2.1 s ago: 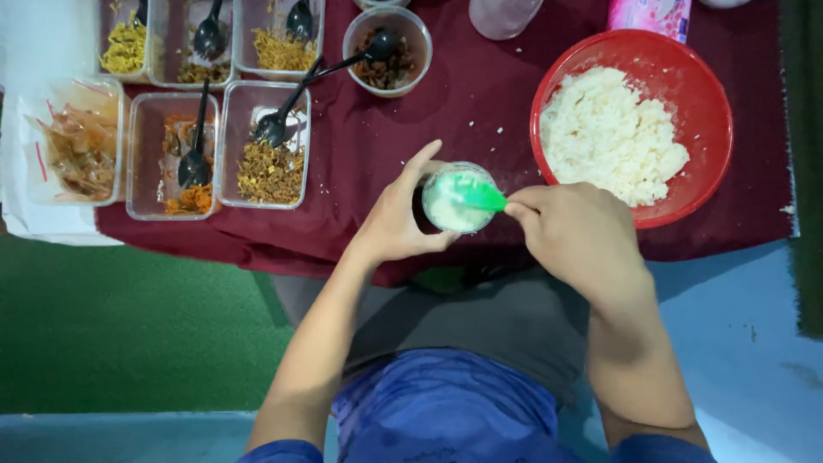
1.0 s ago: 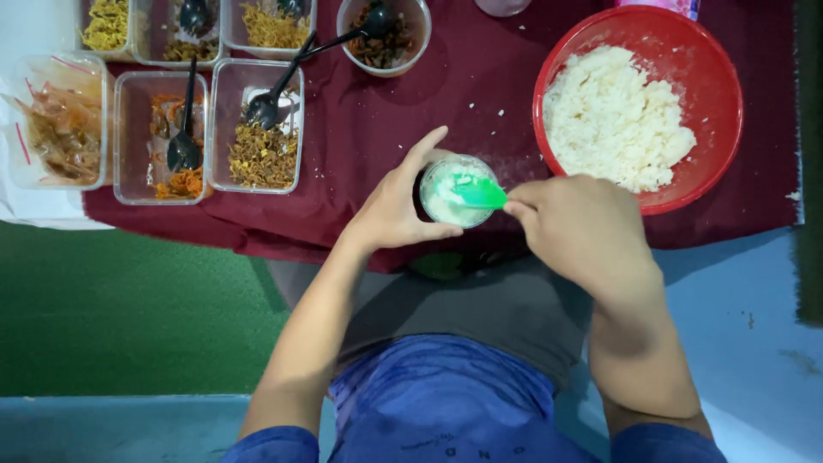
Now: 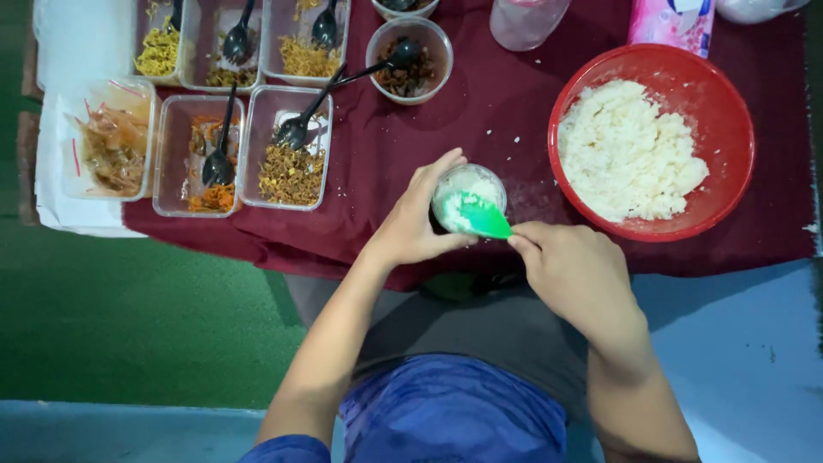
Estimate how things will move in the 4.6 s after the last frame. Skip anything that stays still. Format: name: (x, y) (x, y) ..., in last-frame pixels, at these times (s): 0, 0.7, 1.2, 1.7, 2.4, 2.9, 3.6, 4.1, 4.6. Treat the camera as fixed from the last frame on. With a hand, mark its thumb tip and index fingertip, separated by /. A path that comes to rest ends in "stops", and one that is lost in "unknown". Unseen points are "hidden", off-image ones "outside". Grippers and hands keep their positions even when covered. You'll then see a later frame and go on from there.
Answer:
green plastic rice paddle: (487, 220) (487, 215) (491, 216) (492, 213) (640, 173) (654, 149) (599, 171) (606, 179) (502, 201)
small clear cup of rice: (468, 201) (472, 208) (472, 210) (474, 216) (469, 196) stops
right hand: (520, 237)/(511, 236) (517, 232)/(509, 226) (523, 227)/(523, 237) (523, 222)/(528, 234) (663, 213)/(659, 209) (659, 193)/(669, 167) (617, 214)/(619, 189) (638, 218)/(630, 195) (529, 234)/(519, 210)

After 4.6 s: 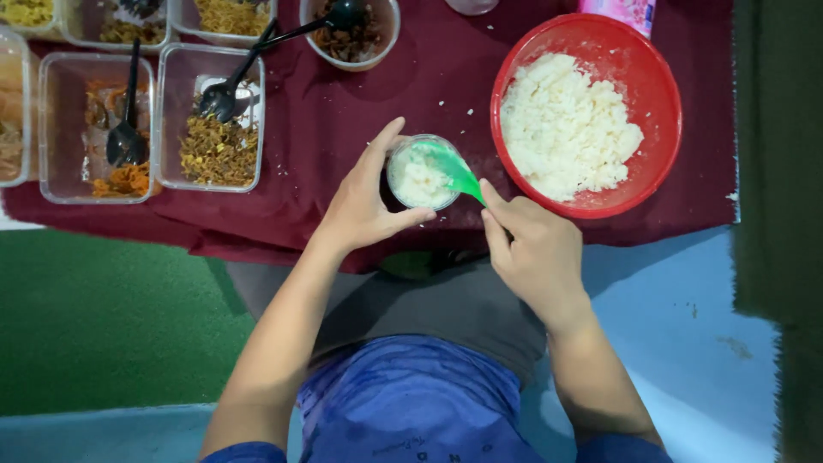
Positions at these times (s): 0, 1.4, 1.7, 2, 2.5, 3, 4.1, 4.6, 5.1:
green plastic rice paddle: (459, 177) (454, 201) (449, 202) (451, 194) (448, 191) (445, 189) (455, 213) (455, 207) (457, 204)
small clear cup of rice: (424, 172) (423, 184) (424, 185) (425, 184) (428, 187) (428, 193) (429, 191) (429, 190) (426, 176)
left hand: (431, 218)/(400, 119) (431, 230)/(400, 120) (433, 230)/(401, 118) (431, 229)/(401, 119) (428, 232)/(405, 119) (425, 240)/(408, 124) (427, 236)/(410, 126) (426, 235)/(410, 124) (423, 220)/(402, 123)
right hand: (487, 211)/(477, 186) (485, 225)/(477, 228) (481, 220)/(483, 241) (481, 208)/(484, 226) (479, 206)/(487, 222) (481, 198)/(491, 213) (496, 220)/(482, 222) (487, 224)/(473, 222) (491, 215)/(487, 209)

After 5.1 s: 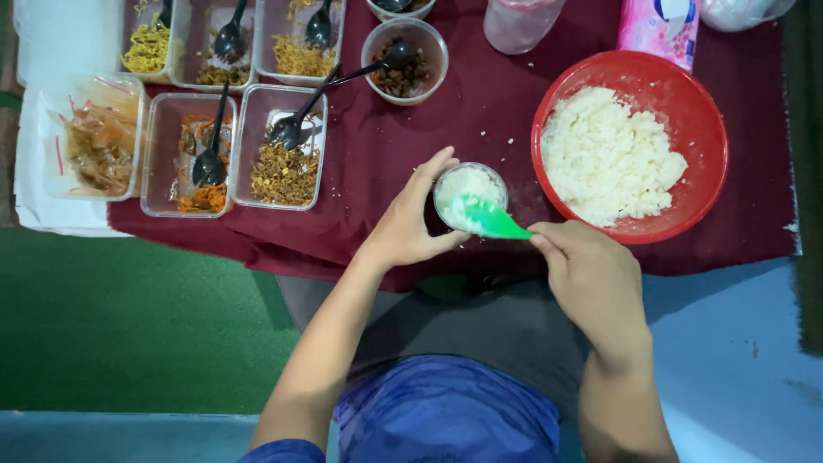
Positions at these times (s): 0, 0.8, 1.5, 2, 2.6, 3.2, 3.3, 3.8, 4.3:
green plastic rice paddle: (499, 224) (486, 211) (502, 222) (501, 223) (499, 224) (502, 218) (497, 215) (497, 202) (495, 211)
left hand: (466, 239)/(450, 149) (470, 236)/(447, 144) (436, 182)/(441, 182) (431, 177)/(434, 181) (434, 180)/(432, 189) (468, 240)/(454, 152) stops
right hand: (532, 235)/(528, 229) (514, 222)/(509, 222) (535, 241)/(532, 232) (534, 243)/(529, 232) (532, 243)/(528, 233) (527, 234)/(524, 227) (523, 234)/(518, 232) (527, 220)/(524, 226) (526, 230)/(514, 221)

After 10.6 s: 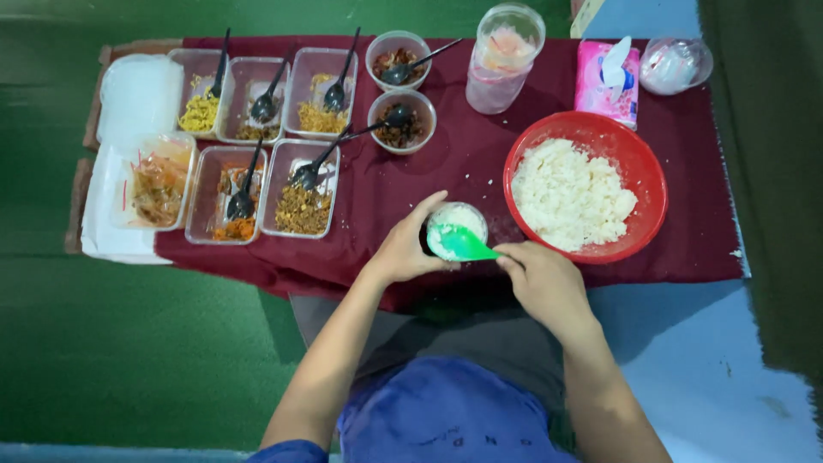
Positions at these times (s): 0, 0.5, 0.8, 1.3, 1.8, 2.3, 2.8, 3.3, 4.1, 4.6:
green plastic rice paddle: (471, 247) (469, 238) (469, 239) (469, 234) (476, 224) (471, 234) (472, 235) (480, 230) (475, 235) (476, 236)
right hand: (501, 256)/(495, 249) (496, 247)/(490, 247) (497, 249)/(489, 245) (492, 250)/(485, 245) (507, 236)/(496, 239) (497, 245)/(488, 243) (498, 248)/(490, 247) stops

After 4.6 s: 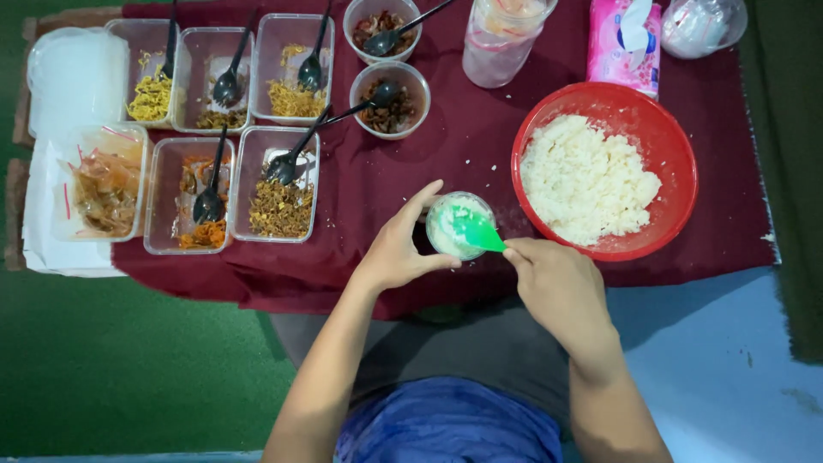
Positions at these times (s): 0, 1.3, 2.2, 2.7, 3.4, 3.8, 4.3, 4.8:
green plastic rice paddle: (482, 234) (485, 227) (483, 231) (481, 235) (478, 229) (477, 246) (475, 237) (469, 250)
left hand: (458, 266)/(441, 181) (458, 267)/(439, 182) (459, 268)/(440, 182) (458, 268)/(440, 182) (457, 266)/(440, 181) (455, 265)/(441, 181) (445, 255)/(441, 182) (454, 271)/(431, 179)
right hand: (512, 249)/(502, 251) (514, 247)/(509, 246) (509, 251)/(505, 250) (509, 251)/(506, 254) (506, 248)/(503, 251) (508, 254)/(498, 254) (505, 254)/(492, 251) (498, 258)/(491, 257)

